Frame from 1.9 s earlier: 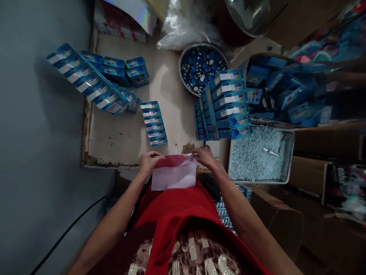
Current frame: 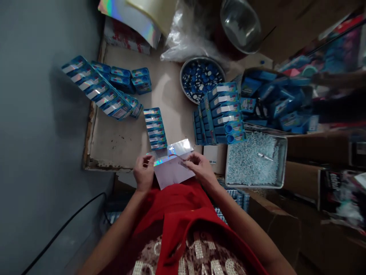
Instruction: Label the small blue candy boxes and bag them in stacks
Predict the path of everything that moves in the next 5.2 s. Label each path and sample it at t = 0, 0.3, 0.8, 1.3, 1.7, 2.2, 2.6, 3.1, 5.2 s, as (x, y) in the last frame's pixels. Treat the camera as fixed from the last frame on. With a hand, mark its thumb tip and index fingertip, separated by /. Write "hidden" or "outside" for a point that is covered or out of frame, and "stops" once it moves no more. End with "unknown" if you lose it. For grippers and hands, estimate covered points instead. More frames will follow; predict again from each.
holographic sticker sheet: (173, 164) (182, 159) (182, 159) (182, 159) (182, 159) (182, 159) (182, 159) (182, 159) (174, 170)
holographic label strip: (180, 158) (191, 153) (221, 132) (222, 129) (152, 132) stops
holographic label strip: hidden hidden hidden (242, 134) (250, 139) (249, 140) (249, 145) (234, 139) (153, 141)
left hand: (155, 156)/(152, 154) (191, 152)/(189, 149) (228, 129)/(219, 133) (220, 127)/(211, 129) (247, 139)/(235, 137) (242, 137)/(227, 140) (243, 143)/(229, 145) (231, 140)/(222, 145) (161, 160)/(157, 160)
right hand: (184, 163)/(186, 163) (200, 162)/(204, 162) (238, 128)/(239, 133) (238, 125)/(251, 120) (245, 125)/(257, 124) (255, 146)/(257, 132) (256, 153)/(253, 137) (239, 138)/(243, 128) (183, 151)/(181, 152)

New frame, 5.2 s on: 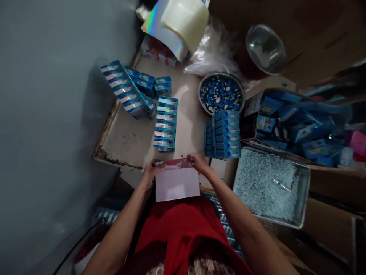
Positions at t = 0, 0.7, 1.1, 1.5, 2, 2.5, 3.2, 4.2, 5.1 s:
holographic sticker sheet: (177, 180) (187, 183) (187, 179) (186, 178) (187, 174) stops
holographic label strip: hidden hidden hidden hidden (214, 154) (225, 119) (230, 115) stops
left hand: (166, 166)/(162, 165) (172, 164)/(172, 164) (172, 164)/(170, 164) (171, 163)/(169, 164) (195, 156)/(199, 157) (225, 115)/(218, 122) (212, 118)/(206, 119) (230, 125)/(220, 129) (188, 154)/(190, 152)
right hand: (190, 161)/(188, 162) (177, 168)/(173, 159) (179, 172)/(172, 166) (177, 169)/(177, 172) (227, 154)/(226, 156) (234, 117)/(232, 121) (241, 109)/(246, 112) (239, 124)/(243, 120) (224, 139)/(223, 139)

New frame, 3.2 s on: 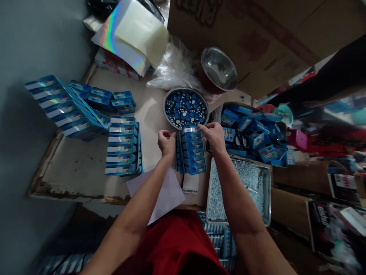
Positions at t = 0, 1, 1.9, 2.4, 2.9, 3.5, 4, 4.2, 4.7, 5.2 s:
holographic sticker sheet: (157, 193) (157, 193) (156, 194) (155, 204) (157, 203) (156, 203) (156, 197) (156, 201) (154, 201) (153, 196)
left hand: (176, 133)/(169, 134) (187, 143)/(181, 147) (154, 173)/(158, 170) (147, 196)/(145, 188) (141, 190)/(142, 189) (141, 187)/(143, 186) (138, 185)/(140, 183) (141, 186)/(143, 184) (141, 190)/(142, 190) (137, 187)/(138, 185)
right hand: (199, 125)/(205, 127) (196, 140)/(201, 136) (183, 157)/(183, 157) (159, 182)/(157, 184) (148, 193)/(143, 186) (151, 196)/(150, 193) (156, 201)/(156, 199) (155, 195)/(154, 194) (153, 198)/(150, 200) (154, 203)/(153, 203)

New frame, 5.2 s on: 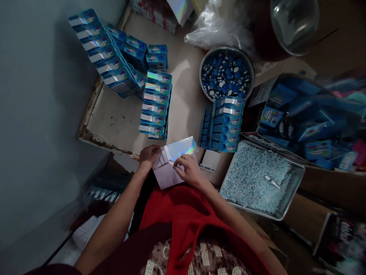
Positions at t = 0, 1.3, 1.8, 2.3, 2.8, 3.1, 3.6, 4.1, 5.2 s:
holographic label strip: (172, 163) (208, 160) (217, 151) (223, 151) (221, 148) (224, 133) (225, 120) stops
left hand: (160, 150)/(161, 150) (202, 155)/(201, 154) (205, 149)/(208, 150) (221, 151)/(212, 147) (215, 145)/(211, 146) (219, 133)/(215, 136) (225, 118)/(218, 120) (192, 132)/(192, 125) (168, 153)/(167, 156)
right hand: (176, 167)/(175, 168) (214, 163)/(214, 167) (227, 155)/(225, 159) (228, 153)/(226, 157) (230, 150)/(227, 154) (235, 132)/(231, 135) (235, 118)/(236, 122) (243, 117)/(248, 118) (176, 157)/(171, 148)

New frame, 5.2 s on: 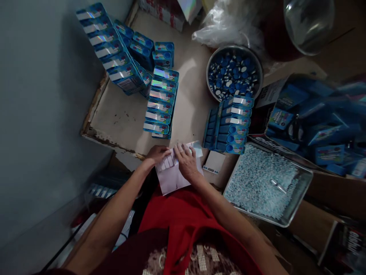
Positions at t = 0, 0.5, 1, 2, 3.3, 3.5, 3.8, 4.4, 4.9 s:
holographic label strip: hidden (183, 161) (209, 154) (233, 130) stops
holographic label strip: hidden hidden hidden hidden (246, 148) (245, 144) (233, 144) (232, 138) (232, 138)
left hand: (172, 153)/(171, 155) (170, 149)/(170, 149) (205, 149)/(201, 151) (236, 122)/(225, 124) (217, 129)/(210, 126) (228, 134)/(223, 136) (233, 144)/(223, 149) (228, 134)/(222, 139) (196, 136)/(196, 132)
right hand: (180, 157)/(174, 148) (185, 162)/(184, 162) (219, 158)/(218, 161) (240, 137)/(238, 126) (248, 125)/(254, 133) (260, 119)/(260, 129) (244, 138)/(249, 137) (239, 135)/(246, 137) (243, 139)/(248, 139)

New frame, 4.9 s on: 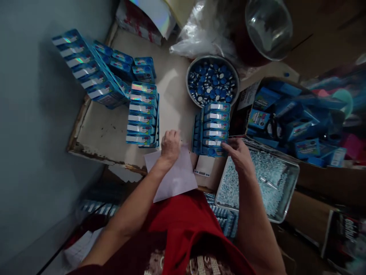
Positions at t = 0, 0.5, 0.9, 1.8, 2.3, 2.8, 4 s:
holographic label strip: hidden hidden hidden (176, 163) (194, 170) (193, 159) (212, 152)
left hand: (182, 143)/(182, 139) (175, 172)/(174, 168) (168, 159)/(169, 161) (172, 155)/(173, 156) (180, 151)/(185, 153) (192, 156)/(188, 158) (208, 149)/(206, 151)
right hand: (224, 143)/(230, 142) (177, 161)/(173, 159) (174, 159)/(169, 155) (179, 167)/(176, 163) (196, 173)/(201, 172) (198, 179)/(201, 169) (219, 151)/(221, 154)

